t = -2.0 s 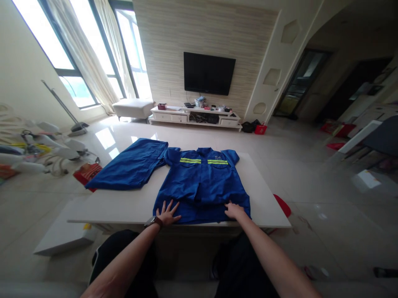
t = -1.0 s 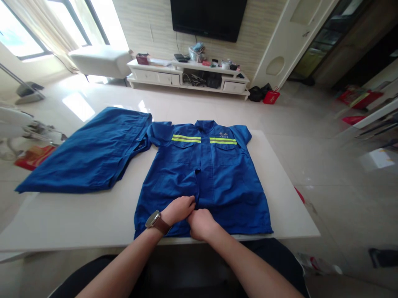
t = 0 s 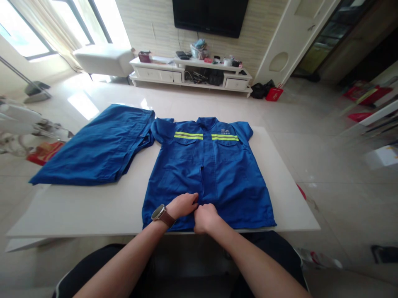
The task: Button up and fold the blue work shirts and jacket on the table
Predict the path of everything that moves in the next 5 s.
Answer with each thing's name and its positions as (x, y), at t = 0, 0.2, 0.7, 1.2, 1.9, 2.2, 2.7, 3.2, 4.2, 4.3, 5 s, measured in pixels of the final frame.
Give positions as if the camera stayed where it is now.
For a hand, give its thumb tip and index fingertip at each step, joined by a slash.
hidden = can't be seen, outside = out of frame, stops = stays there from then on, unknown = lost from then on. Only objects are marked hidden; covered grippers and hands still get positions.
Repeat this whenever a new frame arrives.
blue work jacket with yellow reflective stripes: (207, 169) (207, 170) (207, 169) (206, 169) (205, 171) (205, 171) (205, 171) (205, 171) (201, 184) (199, 184) (197, 186)
left hand: (197, 205)/(197, 204) (197, 205)/(197, 205) (197, 205)/(197, 205) (197, 204)/(197, 203) (202, 222)/(197, 211) (195, 226)/(199, 222) (191, 200)/(193, 202) (195, 208)/(203, 192) (194, 227)/(204, 215) (194, 224)/(200, 215) (201, 230)/(204, 210)
right hand: (197, 230)/(197, 217) (197, 234)/(196, 220) (197, 235)/(195, 222) (194, 231)/(191, 224) (285, 171)/(268, 181) (286, 169)/(267, 181) (207, 213)/(205, 219) (207, 200)/(206, 191) (235, 214)/(236, 204) (236, 211)/(236, 205) (215, 196)/(212, 192)

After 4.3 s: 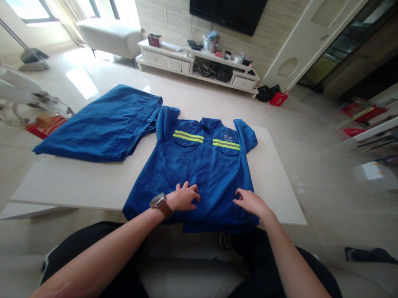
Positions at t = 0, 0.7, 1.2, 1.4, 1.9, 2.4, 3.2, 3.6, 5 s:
left hand: (195, 208)/(201, 201) (202, 214)/(205, 197) (190, 196)/(195, 178) (195, 199)/(194, 190) (192, 192)/(196, 184) (194, 203)/(198, 192) (184, 204)/(189, 198) (186, 201)/(190, 197) (187, 201)/(190, 197)
right hand: (234, 201)/(234, 196) (217, 185)/(215, 181) (205, 191)/(201, 179) (203, 190)/(202, 186) (207, 185)/(205, 180) (210, 173)/(210, 167) (208, 152)/(206, 148) (207, 152)/(205, 150) (204, 151)/(205, 151)

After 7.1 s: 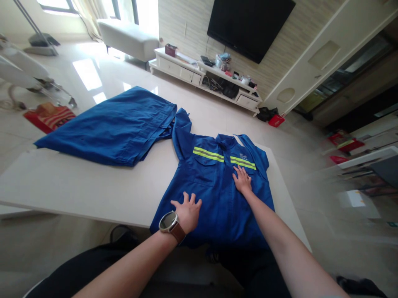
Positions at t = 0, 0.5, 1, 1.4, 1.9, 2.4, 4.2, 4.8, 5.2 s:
blue work jacket with yellow reflective stripes: (219, 185) (221, 184) (224, 184) (225, 183) (223, 178) (221, 174) (224, 179) stops
left hand: (196, 220)/(203, 201) (196, 214)/(205, 192) (195, 231)/(207, 201) (193, 220)/(206, 195) (195, 218)/(206, 193) (194, 222)/(207, 205) (145, 165)/(143, 163) (165, 166)/(154, 160) (165, 160)/(166, 161)
right hand: (235, 174)/(234, 168) (231, 175)/(232, 165) (232, 250)/(233, 208) (232, 242)/(234, 203) (230, 222)/(233, 191) (229, 215)/(233, 186) outside outside outside

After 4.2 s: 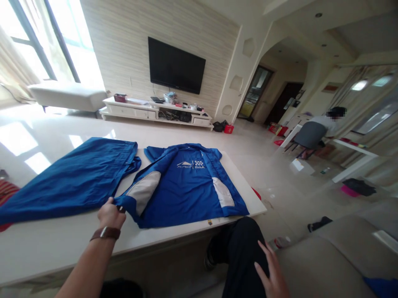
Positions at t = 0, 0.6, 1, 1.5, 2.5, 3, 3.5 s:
left hand: (115, 197)/(112, 196) (133, 191)/(122, 190) (132, 187)/(132, 186) (137, 188)/(138, 187) (139, 188)/(138, 187) (129, 192)/(128, 190) (142, 184)/(143, 183)

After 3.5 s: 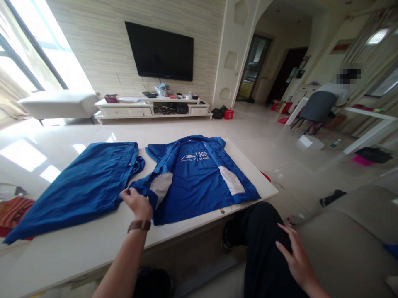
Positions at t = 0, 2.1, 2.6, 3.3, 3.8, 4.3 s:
left hand: (147, 184)/(149, 182) (194, 227)/(199, 213) (193, 227)/(199, 213) (191, 224)/(198, 216) (194, 222)/(199, 217) (197, 215)/(198, 215)

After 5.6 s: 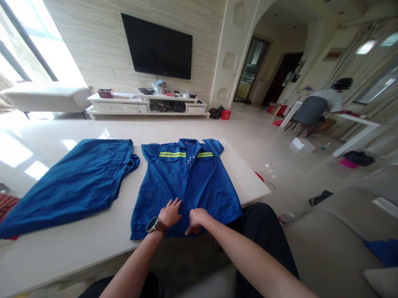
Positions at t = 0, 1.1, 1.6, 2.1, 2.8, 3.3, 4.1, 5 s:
blue work jacket with yellow reflective stripes: (187, 184) (179, 194) (180, 200) (181, 202) (185, 201) stops
left hand: (179, 214)/(183, 201) (171, 208)/(172, 198) (174, 209)/(172, 211) unknown
right hand: (186, 238)/(195, 234) (205, 222)/(202, 212) (211, 226)/(209, 220) (210, 219)/(207, 213) (191, 190)/(189, 181) stops

